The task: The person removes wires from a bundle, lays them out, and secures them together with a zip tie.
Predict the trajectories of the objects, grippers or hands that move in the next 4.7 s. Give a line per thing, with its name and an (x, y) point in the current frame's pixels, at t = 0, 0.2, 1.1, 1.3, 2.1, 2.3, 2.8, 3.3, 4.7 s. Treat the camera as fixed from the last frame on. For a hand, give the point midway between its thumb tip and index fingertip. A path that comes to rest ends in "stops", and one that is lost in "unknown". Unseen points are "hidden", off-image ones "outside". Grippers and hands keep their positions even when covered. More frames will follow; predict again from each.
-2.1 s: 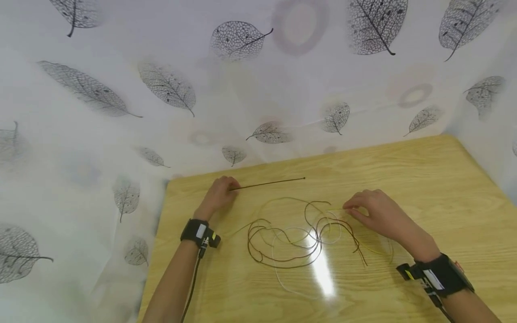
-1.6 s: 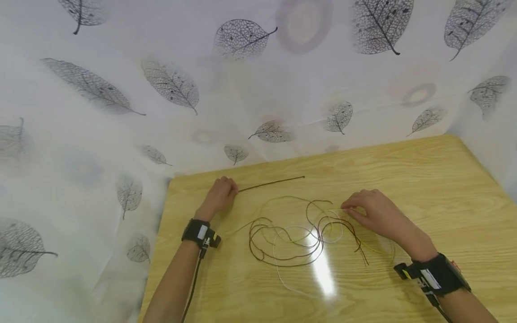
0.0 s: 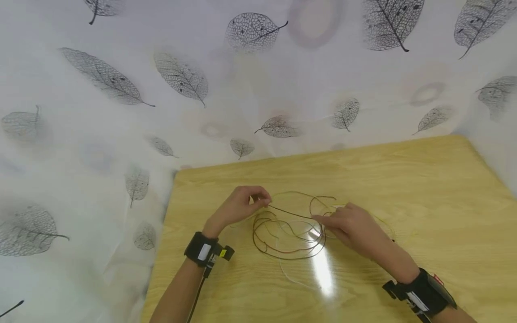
black zip tie: (313, 219) (328, 231) (331, 226) (331, 227) (319, 228) (314, 226) (308, 229) (308, 251) (294, 234)
left hand: (269, 203) (271, 203) (277, 208) (276, 208) (302, 228) (302, 225) (302, 221) (297, 231) (287, 224)
right hand: (320, 224) (336, 236) (338, 233) (341, 231) (314, 226) (310, 226) (302, 226) (303, 215) (311, 275)

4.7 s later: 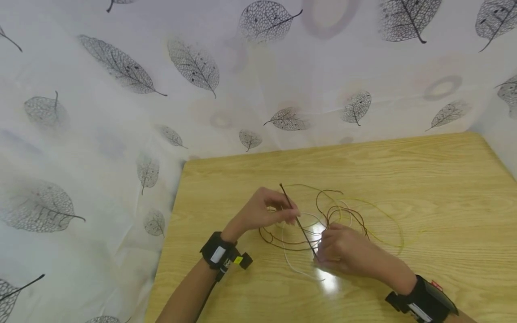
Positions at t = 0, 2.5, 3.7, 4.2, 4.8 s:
black zip tie: (301, 226) (310, 241) (307, 241) stops
left hand: (295, 216) (298, 220) (295, 225) stops
right hand: (317, 267) (330, 211) (316, 191) (321, 192) (320, 196)

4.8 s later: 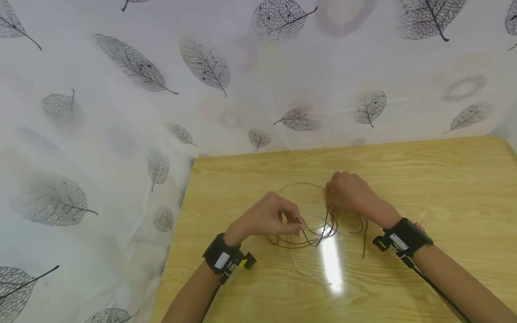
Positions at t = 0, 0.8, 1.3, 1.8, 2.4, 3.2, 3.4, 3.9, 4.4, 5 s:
black zip tie: (314, 245) (315, 245) (319, 246) (320, 240) (320, 233) (320, 228) stops
left hand: (301, 230) (302, 230) (306, 231) (317, 248) (319, 243) (321, 231) (320, 229) (318, 225) stops
right hand: (330, 198) (325, 205) (315, 203) (308, 196) (313, 193) (312, 189) (314, 187) (313, 187) (320, 190) (324, 187)

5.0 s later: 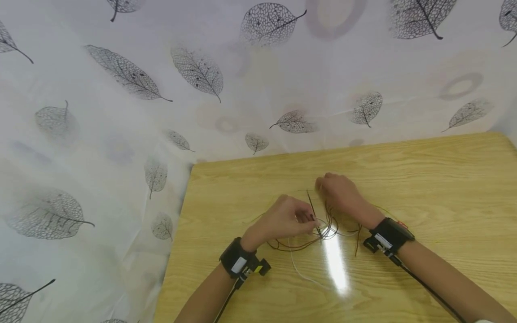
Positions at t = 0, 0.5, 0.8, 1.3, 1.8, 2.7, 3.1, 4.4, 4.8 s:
left hand: (315, 228) (316, 227) (313, 221) (311, 216) (308, 214) (309, 208) (309, 208) (310, 196) (310, 199)
right hand: (322, 189) (319, 196) (310, 195) (315, 200) (309, 199) stops

